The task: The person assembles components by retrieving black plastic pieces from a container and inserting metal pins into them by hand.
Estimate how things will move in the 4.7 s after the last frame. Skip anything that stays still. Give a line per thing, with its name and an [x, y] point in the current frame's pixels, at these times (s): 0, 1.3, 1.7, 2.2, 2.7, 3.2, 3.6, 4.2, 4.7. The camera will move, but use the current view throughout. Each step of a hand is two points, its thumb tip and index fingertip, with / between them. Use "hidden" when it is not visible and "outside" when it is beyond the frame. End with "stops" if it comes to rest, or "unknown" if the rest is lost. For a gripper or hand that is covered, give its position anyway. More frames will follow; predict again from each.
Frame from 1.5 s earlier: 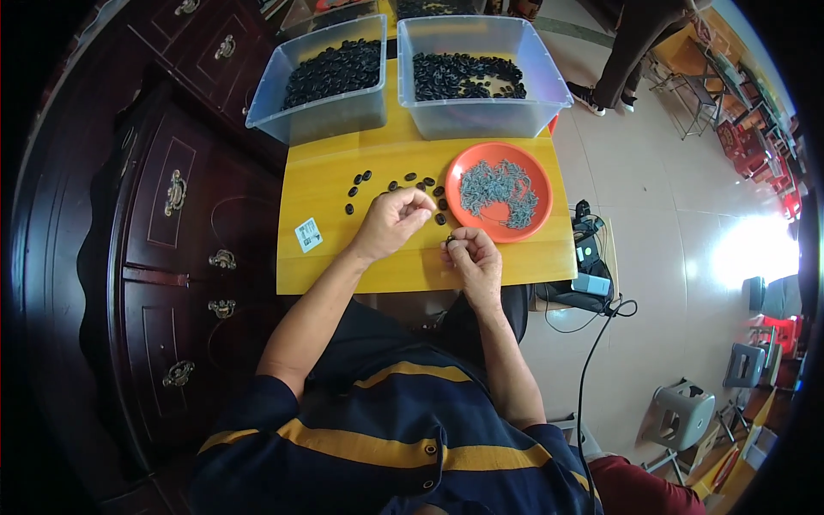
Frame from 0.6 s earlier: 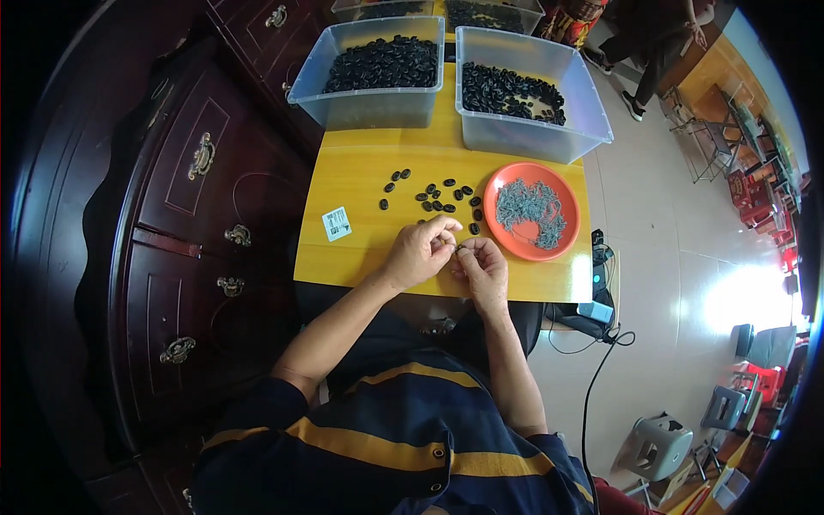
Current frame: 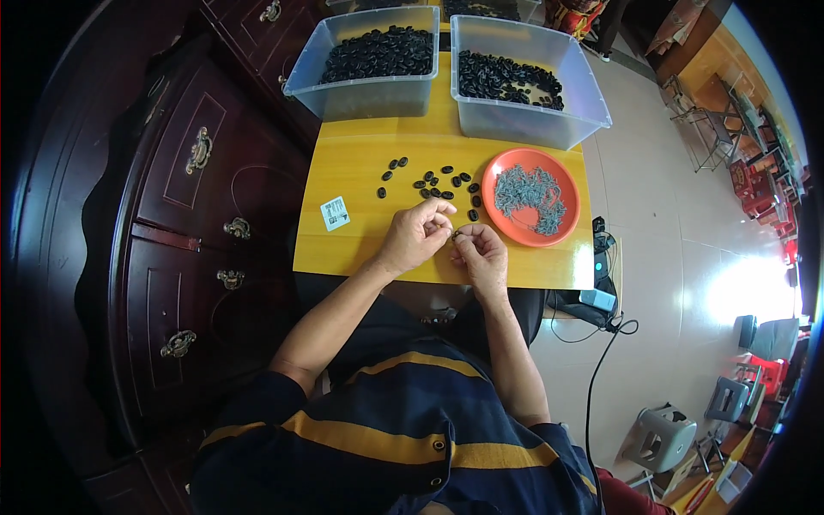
black oval plastic piece: [419, 210] [419, 210] [422, 212] [437, 223] [444, 229] [431, 221] [431, 220] [439, 229] [444, 234]
left hand: [447, 229]/[451, 212] [414, 217]/[417, 202] [419, 216]/[424, 205] [435, 226]/[436, 220] [441, 238]/[448, 223] [433, 226]/[435, 218] [431, 224]/[432, 222] [439, 236]/[442, 221] [440, 243]/[448, 227]

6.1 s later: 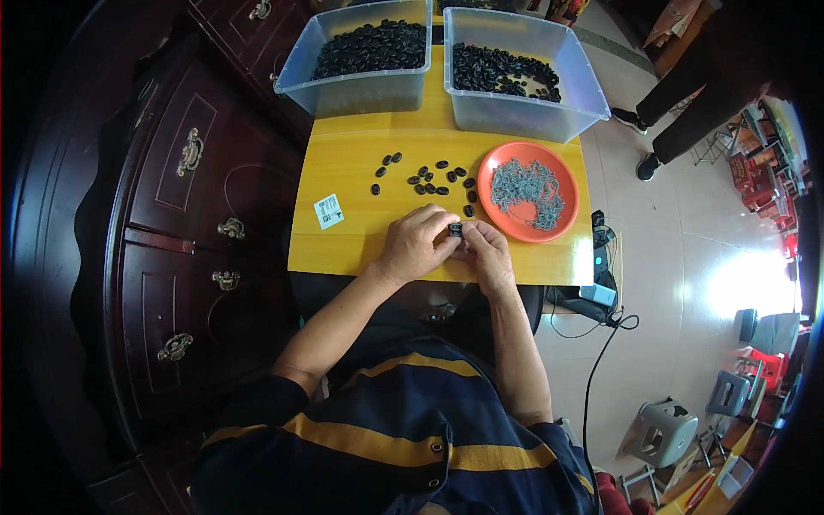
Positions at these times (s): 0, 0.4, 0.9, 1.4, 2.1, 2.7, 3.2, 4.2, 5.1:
left hand: [455, 237]/[455, 219] [453, 236]/[455, 220] [456, 236]/[457, 219] [455, 233]/[456, 221] [452, 236]/[455, 223] [389, 105]/[390, 75] [429, 176]/[430, 172] [491, 205]/[494, 199] [522, 218]/[524, 214]
right hand: [466, 224]/[459, 231] [466, 224]/[456, 232] [465, 223]/[454, 231] [464, 223]/[453, 232] [461, 226]/[453, 235] [448, 234]/[448, 239] [448, 235]/[447, 239] [445, 235]/[445, 232] [436, 247]/[441, 238]

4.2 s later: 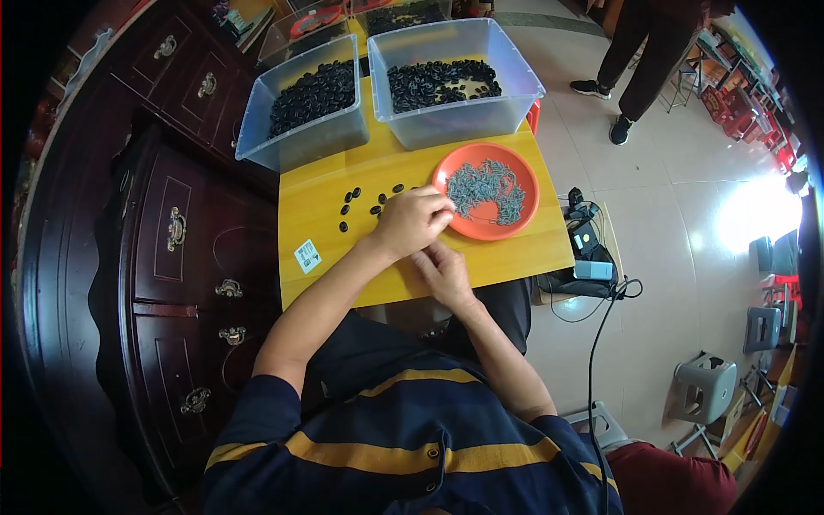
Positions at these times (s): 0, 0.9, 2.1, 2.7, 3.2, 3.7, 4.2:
small metal pin: hidden hidden [441, 195] [405, 229] hidden hidden hidden
left hand: [448, 214]/[449, 209] [489, 218]/[490, 213] [438, 202]/[444, 201] [400, 232]/[403, 232] [407, 240]/[409, 241] [403, 249]/[403, 246] [404, 251]/[406, 246]

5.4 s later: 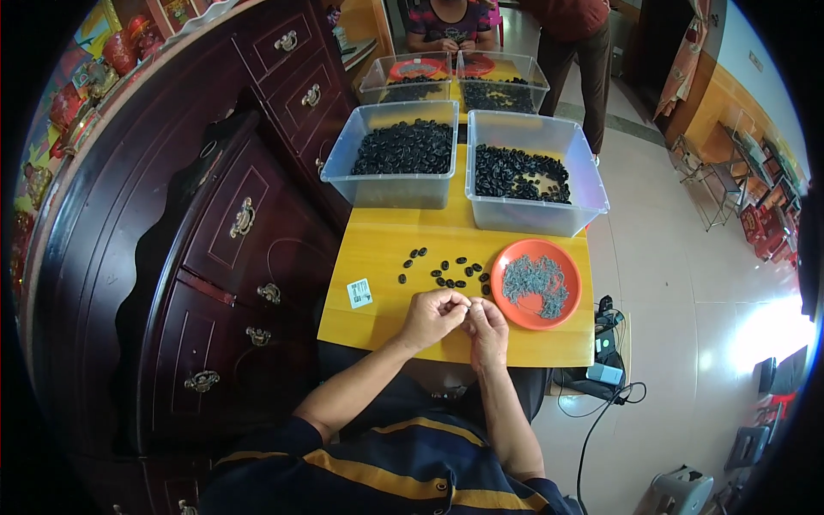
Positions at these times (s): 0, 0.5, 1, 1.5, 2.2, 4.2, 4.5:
left hand: [464, 307]/[468, 306] [463, 306]/[467, 306] [461, 308]/[462, 309] [457, 309]/[457, 310] [458, 311]/[458, 311] [459, 285]/[459, 278] [461, 289]/[460, 286]

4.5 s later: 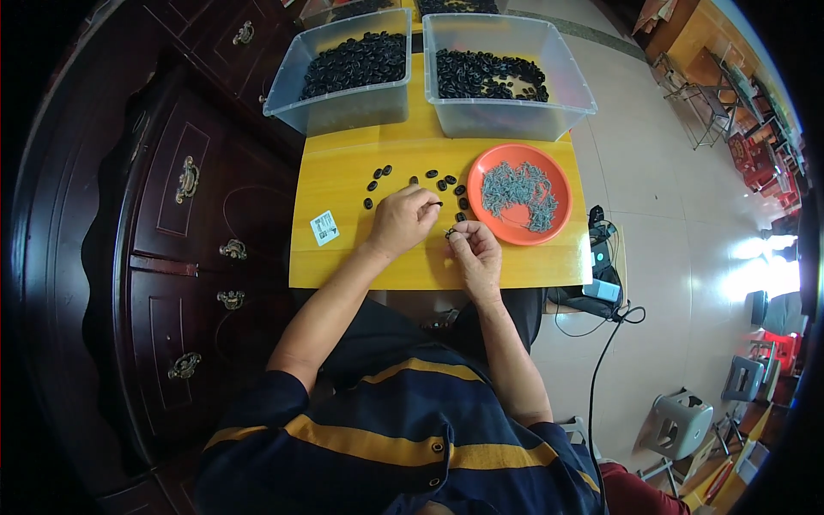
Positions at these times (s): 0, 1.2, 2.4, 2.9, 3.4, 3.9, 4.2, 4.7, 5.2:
black oval plastic piece: [438, 203] [441, 232] [443, 231] [446, 233] [445, 234] [443, 234] stops
left hand: [436, 208]/[434, 204] [447, 242]/[449, 231] [448, 244]/[447, 227] [447, 244]/[451, 227] [446, 248]/[454, 216] [449, 245]/[450, 222] stops

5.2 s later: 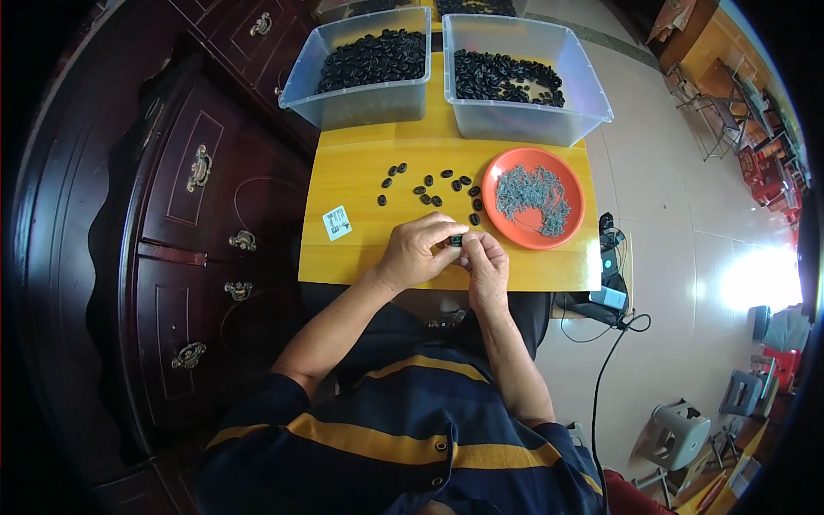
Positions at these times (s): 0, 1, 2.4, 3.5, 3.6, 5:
left hand: [459, 246]/[463, 228] [422, 203]/[422, 186] [490, 149]/[491, 146] [551, 70]/[553, 60] [553, 66]/[555, 53] [569, 145]/[564, 131]
right hand: [470, 234]/[460, 241] [471, 231]/[462, 233] [545, 133]/[539, 139] [526, 159]/[534, 149] [525, 160]/[534, 149] [526, 147]/[530, 139]

